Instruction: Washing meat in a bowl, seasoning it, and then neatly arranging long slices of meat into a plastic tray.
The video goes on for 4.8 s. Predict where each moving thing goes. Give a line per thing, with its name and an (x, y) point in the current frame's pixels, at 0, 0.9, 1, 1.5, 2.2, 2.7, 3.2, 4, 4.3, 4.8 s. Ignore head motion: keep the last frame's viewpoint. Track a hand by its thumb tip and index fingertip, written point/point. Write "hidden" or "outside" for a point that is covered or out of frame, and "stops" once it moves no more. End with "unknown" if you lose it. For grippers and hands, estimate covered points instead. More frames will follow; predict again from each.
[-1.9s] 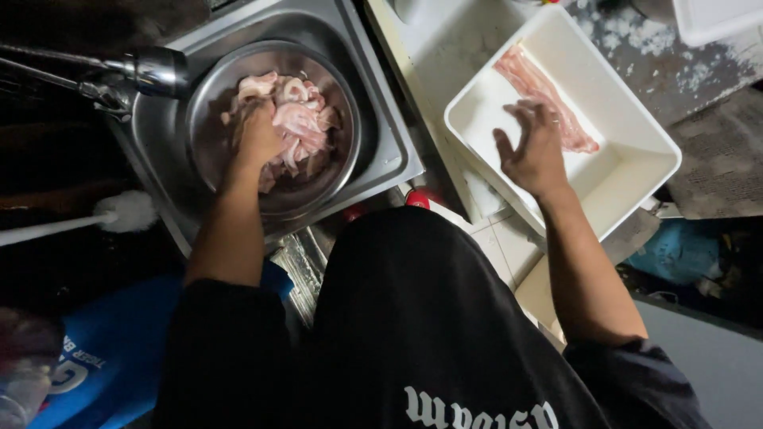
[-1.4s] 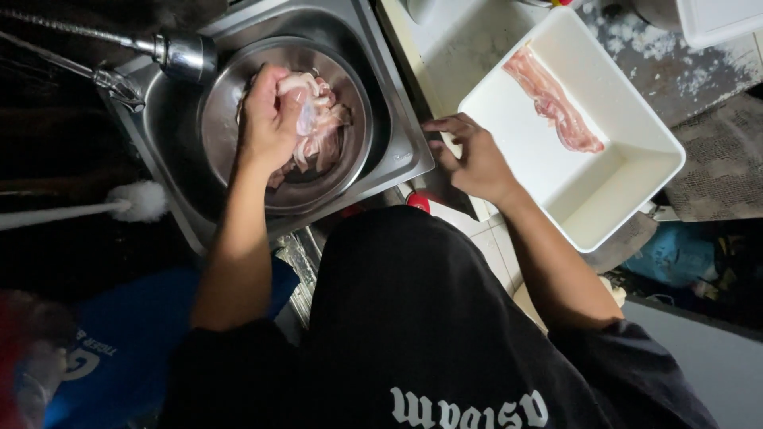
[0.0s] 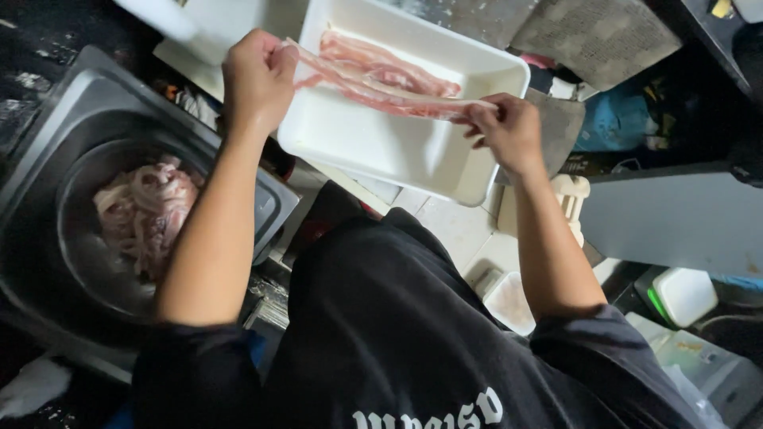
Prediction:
raw pork belly slice: (384, 98) (409, 102) (394, 108) (326, 128) (326, 128) (326, 128) hidden hidden hidden hidden
raw pork belly slice: hidden hidden hidden (165, 202) (62, 281) (104, 235) (273, 116) (384, 81) (371, 74) (376, 80)
left hand: (288, 49)/(278, 60) (139, 247)/(130, 251) (149, 247)/(148, 247) (144, 204)/(138, 197) outside (49, 291)/(41, 301) (166, 137)/(179, 148) (267, 77)/(253, 74) (149, 183)/(141, 179) (171, 225)/(163, 215)
right hand: (473, 105)/(475, 105) (334, 91)/(322, 71) (328, 90)/(318, 73) (332, 130)/(324, 108) (153, 272)/(119, 247) (124, 163)/(143, 161) (321, 49)/(344, 59) (430, 94)/(434, 82) (384, 109)/(387, 67) (329, 136)/(327, 96)

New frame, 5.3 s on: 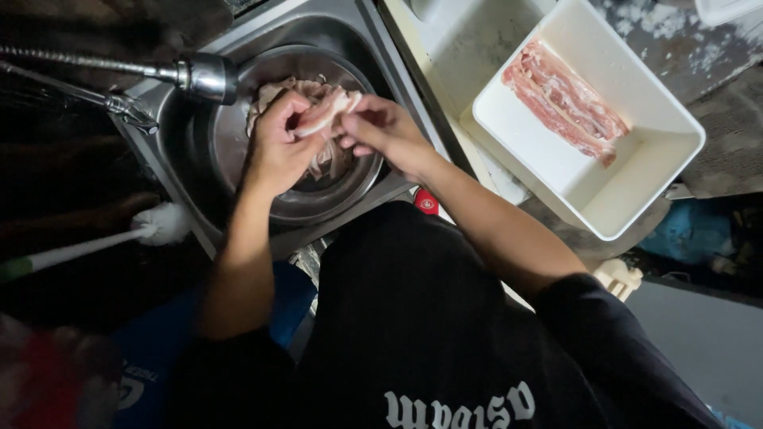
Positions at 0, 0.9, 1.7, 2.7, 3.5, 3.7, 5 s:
raw pork belly slice: (327, 114) (321, 131) (530, 101) (551, 89) stops
raw pork belly slice: hidden hidden hidden hidden hidden (297, 144) (318, 110)
left hand: (326, 127)/(314, 116) (315, 127)/(310, 122) (505, 27)/(495, 37) unknown
right hand: (344, 123)/(340, 113) (329, 152)/(311, 111) (615, 134)/(602, 135) (563, 88)/(561, 80) (551, 106)/(549, 104) (530, 102)/(526, 92) (322, 132)/(319, 115)

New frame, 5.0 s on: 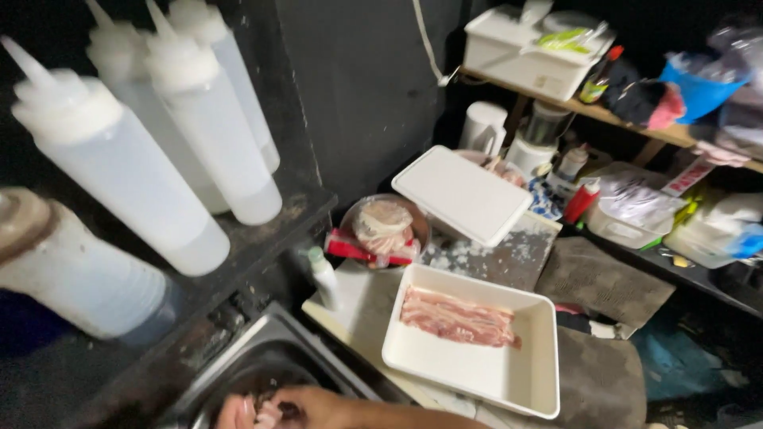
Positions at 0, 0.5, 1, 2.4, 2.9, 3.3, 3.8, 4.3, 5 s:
raw pork belly slice: (267, 412) (291, 413) (276, 380) (420, 286) (463, 291) (442, 310) (438, 311) (451, 314) (451, 314)
raw pork belly slice: hidden hidden hidden hidden hidden hidden (298, 425) (284, 424) (272, 398)
left hand: (256, 406)/(256, 421) (308, 412)/(298, 421) (264, 367)/(271, 363) (420, 250)/(413, 255) (409, 263)/(410, 272) (353, 336)/(352, 340) outside (280, 428)/outside (262, 376)/(260, 379)
right hand: outside/(270, 416) (277, 409)/(277, 403) (300, 427)/(293, 416) (461, 320)/(460, 324) (534, 294)/(532, 307) (474, 317)/(475, 305) (444, 331)/(445, 307) (402, 365)/(401, 350) (372, 387)/(366, 372)

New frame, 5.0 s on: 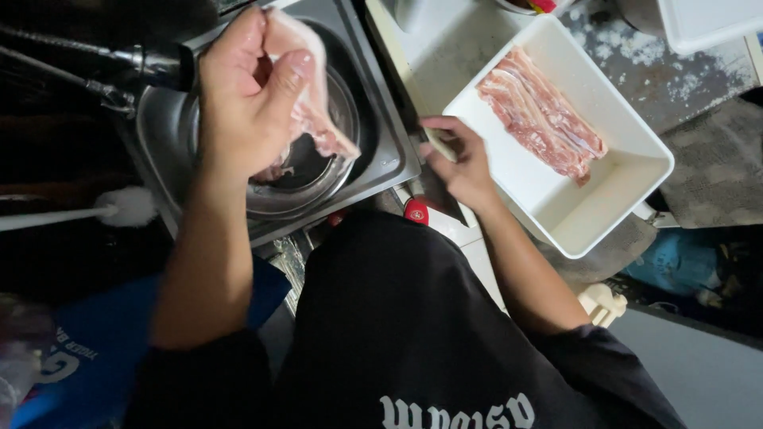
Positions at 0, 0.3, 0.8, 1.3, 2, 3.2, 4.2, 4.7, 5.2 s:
raw pork belly slice: (310, 89) (382, 66) (564, 88) (562, 112) (549, 122) (489, 122) hidden hidden hidden
raw pork belly slice: hidden hidden hidden hidden (270, 129) (283, 121) (543, 83) (551, 120) (556, 115)
left hand: (301, 49)/(297, 54) outside outside (439, 71)/(434, 64) (268, 131)/(251, 122) (280, 113)/(273, 117) outside (489, 30)/(476, 20) (290, 140)/(286, 137)
right hand: (423, 144)/(422, 124) (419, 118)/(400, 84) (606, 139)/(609, 139) (589, 151)/(586, 145) (501, 97)/(502, 81) (284, 122)/(291, 114) (617, 137)/(612, 141) (636, 151)/(649, 151) (498, 92)/(507, 61)

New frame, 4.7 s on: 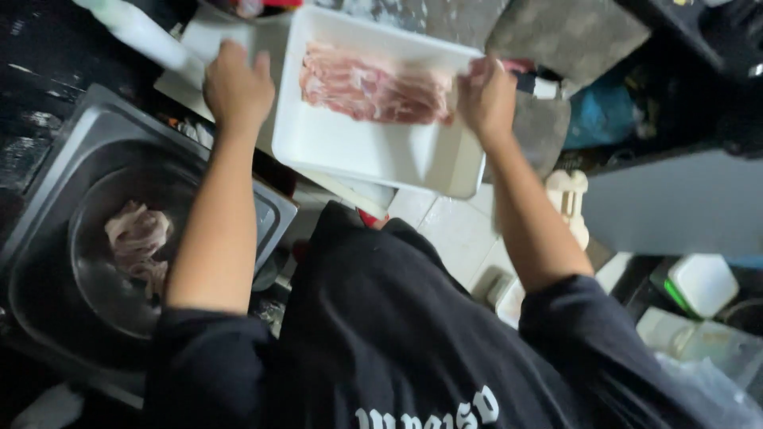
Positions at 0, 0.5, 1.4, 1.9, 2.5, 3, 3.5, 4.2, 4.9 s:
raw pork belly slice: (376, 89) (368, 88) (300, 129) (300, 129) hidden hidden hidden hidden hidden
raw pork belly slice: hidden hidden (110, 223) (52, 300) (148, 205) (334, 95) (373, 89) (360, 99) (339, 109)
left hand: (261, 53)/(244, 52) (178, 244)/(175, 243) (121, 202)/(136, 206) (116, 254)/(121, 252) (171, 232)/(168, 234) (226, 77)/(224, 81) (247, 107)/(238, 102) (166, 277)/(150, 270) (142, 241)/(141, 238)
right hand: (460, 72)/(469, 66) (310, 98)/(302, 65) (225, 208)/(213, 184) (82, 254)/(95, 254) (152, 113)/(178, 123) (471, 41)/(472, 64) (405, 111)/(403, 92) (310, 108)/(305, 65) (318, 122)/(308, 112)

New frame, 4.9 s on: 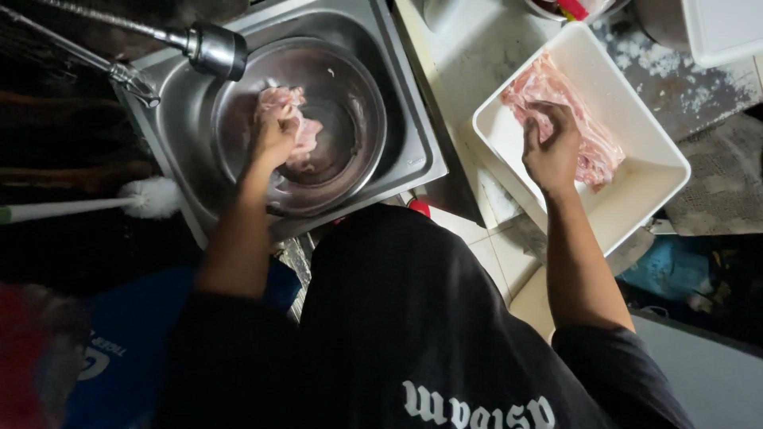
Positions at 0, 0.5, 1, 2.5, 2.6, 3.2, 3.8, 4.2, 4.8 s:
raw pork belly slice: (292, 125) (348, 131) (363, 130) (407, 81) (414, 83) (479, 76) (593, 114) (641, 128) (574, 129)
left hand: (293, 112)/(290, 108) (345, 104)/(320, 118) (337, 136)/(320, 125) (307, 17)/(294, 15) (309, 39)/(277, 37) (474, 110)/(491, 68) (495, 112)/(495, 107) (559, 60)/(543, 70) (516, 53)/(507, 33)
right hand: (529, 119)/(527, 106) (432, 126)/(420, 115) (385, 146)/(385, 143) (509, 79)/(497, 67) (506, 76)/(503, 58) (495, 66)/(467, 47) (718, 97)/(717, 84) outside (644, 163)/(670, 154)

